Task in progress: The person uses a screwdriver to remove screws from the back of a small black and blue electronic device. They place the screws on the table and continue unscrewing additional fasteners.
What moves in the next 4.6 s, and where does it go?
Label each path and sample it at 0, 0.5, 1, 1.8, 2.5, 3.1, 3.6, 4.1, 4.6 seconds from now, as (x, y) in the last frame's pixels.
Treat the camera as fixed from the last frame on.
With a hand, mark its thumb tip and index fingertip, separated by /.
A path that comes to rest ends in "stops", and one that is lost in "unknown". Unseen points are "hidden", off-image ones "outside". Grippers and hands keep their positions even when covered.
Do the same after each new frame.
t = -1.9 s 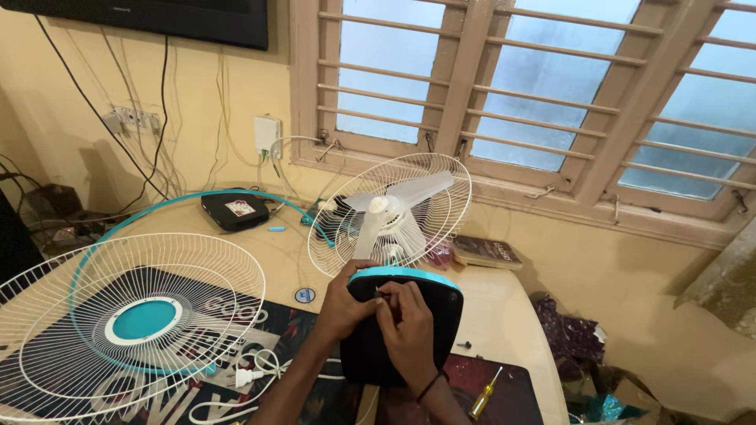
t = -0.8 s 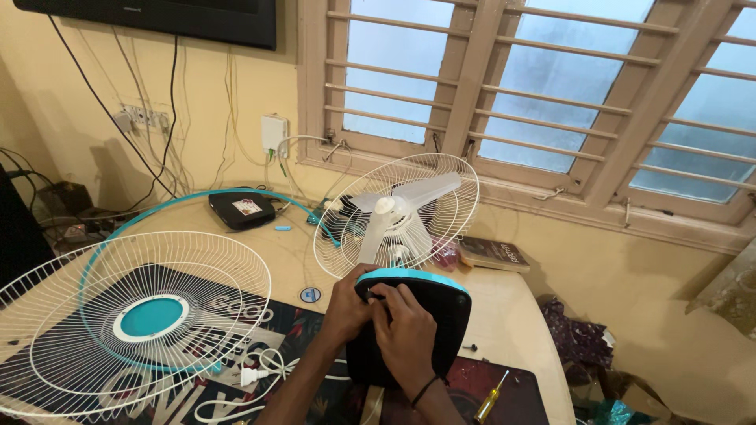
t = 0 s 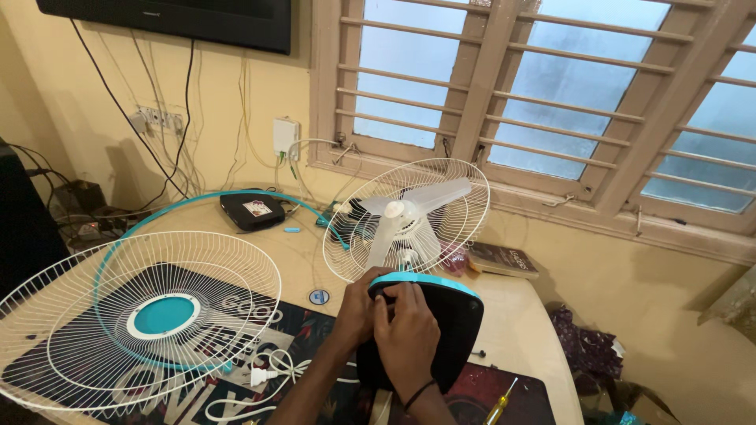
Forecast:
yellow-handled screwdriver: (502, 404) (502, 404) (502, 404) (502, 404) (502, 404) (507, 405) (502, 400) (504, 381) (501, 360)
left hand: (394, 297)/(393, 276) (398, 301)/(392, 276) (369, 293)/(388, 272) (372, 286)/(378, 267) (371, 291)/(368, 270) (365, 287)/(362, 269) (369, 288)/(364, 268) (370, 288)/(366, 269) (375, 290)/(371, 268)
right hand: (378, 298)/(388, 295) (379, 294)/(395, 306) (374, 293)/(393, 307) (415, 319)/(429, 330) (512, 380)/(521, 382) (490, 398)/(520, 402) (488, 407)/(508, 383) (494, 390)/(505, 374) (493, 362)/(497, 350)

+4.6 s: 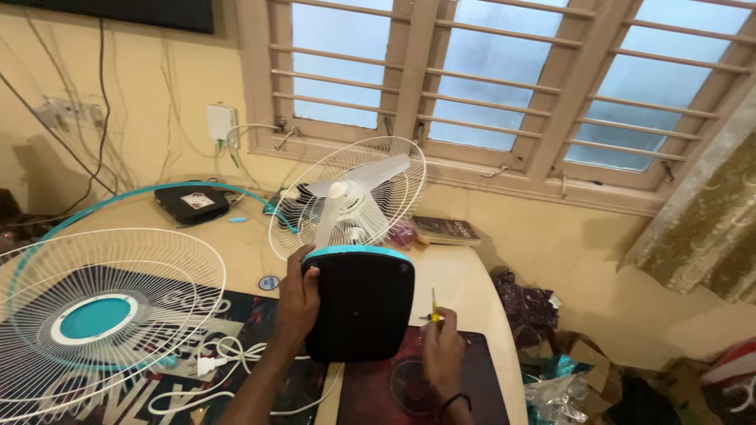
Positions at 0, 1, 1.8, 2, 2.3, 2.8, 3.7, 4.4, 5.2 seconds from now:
yellow-handled screwdriver: (436, 318) (334, 311) (336, 312) (337, 311) (334, 311) (331, 308) stops
left hand: (314, 266)/(310, 246) (319, 272)/(321, 244) (323, 277)/(314, 263) (319, 279)/(314, 263) (321, 279)/(311, 266) (323, 279)/(311, 266) (323, 279)/(311, 266) (322, 281)/(309, 267) (328, 279)/(305, 246)
right hand: (433, 322)/(437, 311) (336, 323)/(342, 306) (338, 323)/(344, 304) (339, 323)/(345, 303) (338, 322)/(339, 298) (337, 317)/(336, 293) (337, 315)/(335, 285) (335, 320)/(329, 285) (336, 314)/(331, 283)

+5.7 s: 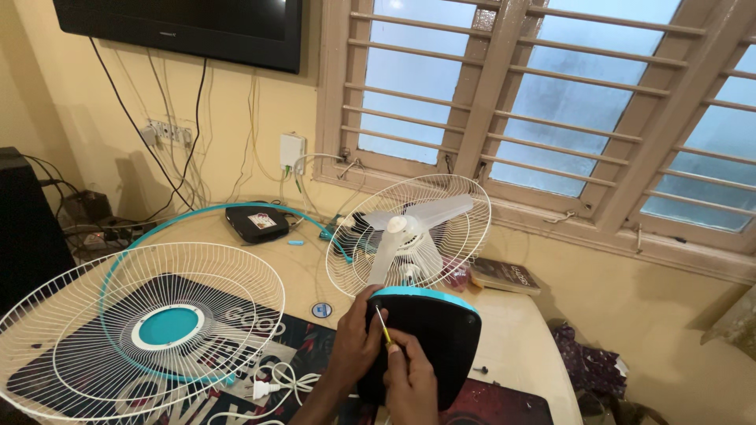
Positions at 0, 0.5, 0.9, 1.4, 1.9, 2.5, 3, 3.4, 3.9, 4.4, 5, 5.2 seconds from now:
yellow-handled screwdriver: (390, 341) (394, 345) (402, 342) (400, 340) (392, 342) (391, 347) (404, 348) (399, 343) stops
right hand: (391, 345)/(383, 332) (406, 349)/(395, 344) (403, 355)/(405, 333) (401, 352)/(404, 331) (388, 357)/(393, 321) (400, 346)/(380, 340) (404, 357)/(409, 339) (399, 353)/(404, 333) (397, 352)/(403, 329) (390, 353)/(398, 333) (394, 349)/(398, 328) (397, 359)/(402, 333)

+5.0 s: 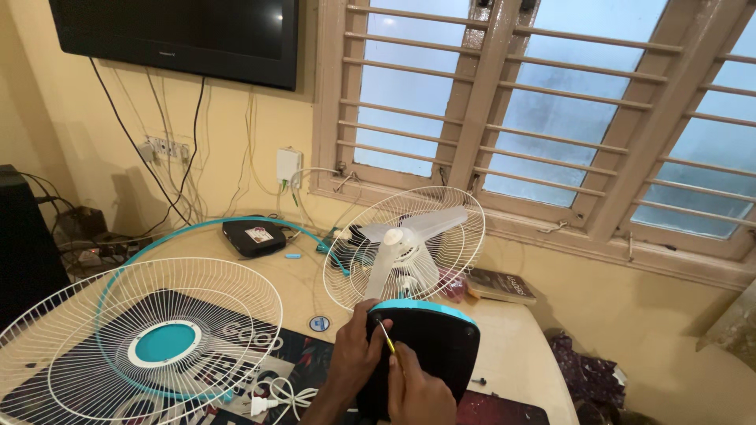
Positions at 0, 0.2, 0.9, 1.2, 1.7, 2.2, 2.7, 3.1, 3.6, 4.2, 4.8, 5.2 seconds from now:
left hand: (387, 321)/(378, 303) (386, 319)/(378, 303) (390, 321)/(378, 302) (387, 320)/(378, 302) (390, 323)/(378, 293) (391, 324)/(379, 284) (389, 321)/(382, 287) (388, 322)/(381, 289) (387, 321)/(381, 300) (387, 321)/(379, 300) (392, 322)/(385, 301) (392, 320)/(385, 297)
right hand: (392, 358)/(395, 337) (395, 368)/(400, 342) (391, 368)/(392, 336) (395, 355)/(387, 335) (401, 359)/(390, 357) (400, 373)/(407, 354) (400, 373)/(404, 350) (399, 374)/(406, 351) (390, 370)/(399, 347) (396, 357)/(397, 354) (404, 368)/(400, 367) (398, 370)/(403, 345)

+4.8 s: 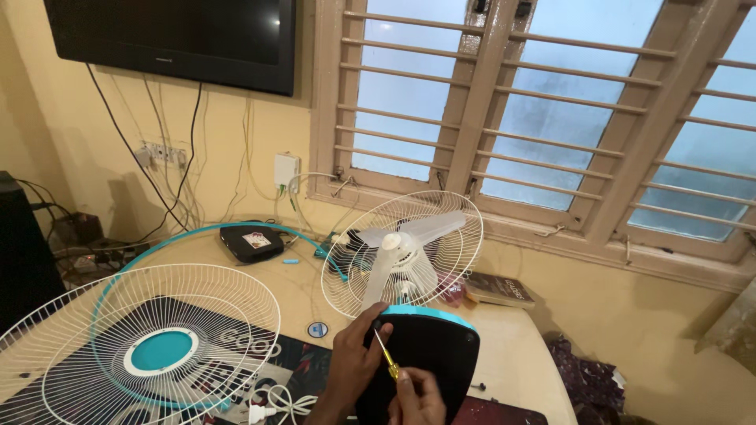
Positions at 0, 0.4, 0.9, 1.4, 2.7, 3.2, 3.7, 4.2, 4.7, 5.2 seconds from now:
yellow-handled screwdriver: (391, 365) (391, 361) (394, 359) (394, 358) (388, 358) (385, 367) (414, 359) (397, 361) stops
right hand: (402, 373)/(398, 372) (396, 376)/(401, 351) (401, 377)/(404, 352) (402, 374)/(407, 358) (390, 373)/(395, 358) (395, 371)/(376, 376) (417, 372)/(425, 363) (406, 376)/(413, 372) (404, 373)/(409, 367) (390, 367)/(391, 339)

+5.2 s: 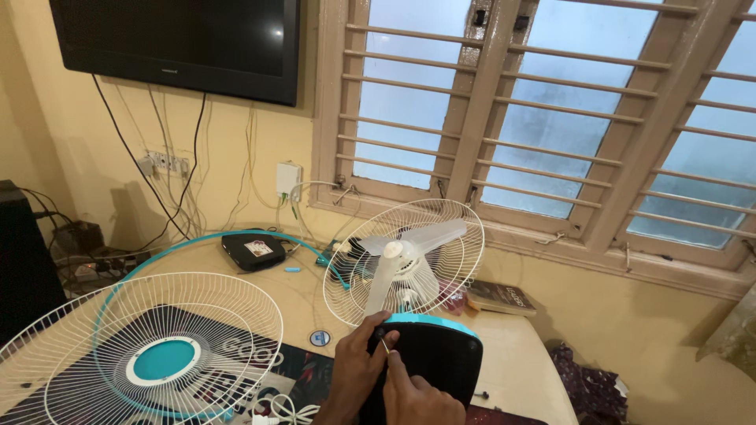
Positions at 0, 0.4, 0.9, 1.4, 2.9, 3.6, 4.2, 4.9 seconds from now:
yellow-handled screwdriver: (395, 367) (396, 366) (391, 361) (393, 362) (397, 364) (389, 367) (391, 368) (410, 363)
left hand: (397, 334)/(386, 312) (397, 333)/(386, 311) (392, 336)/(383, 311) (395, 334)/(383, 312) (383, 343)/(385, 308) (383, 342)/(386, 311) (383, 338)/(385, 312) (387, 335)/(386, 309)
right hand: (393, 373)/(394, 345) (398, 378)/(397, 348) (388, 372)/(391, 358) (398, 361)/(394, 354) (403, 382)/(401, 364) (387, 386)/(392, 354) (393, 372)/(392, 350) (409, 362)/(408, 355)

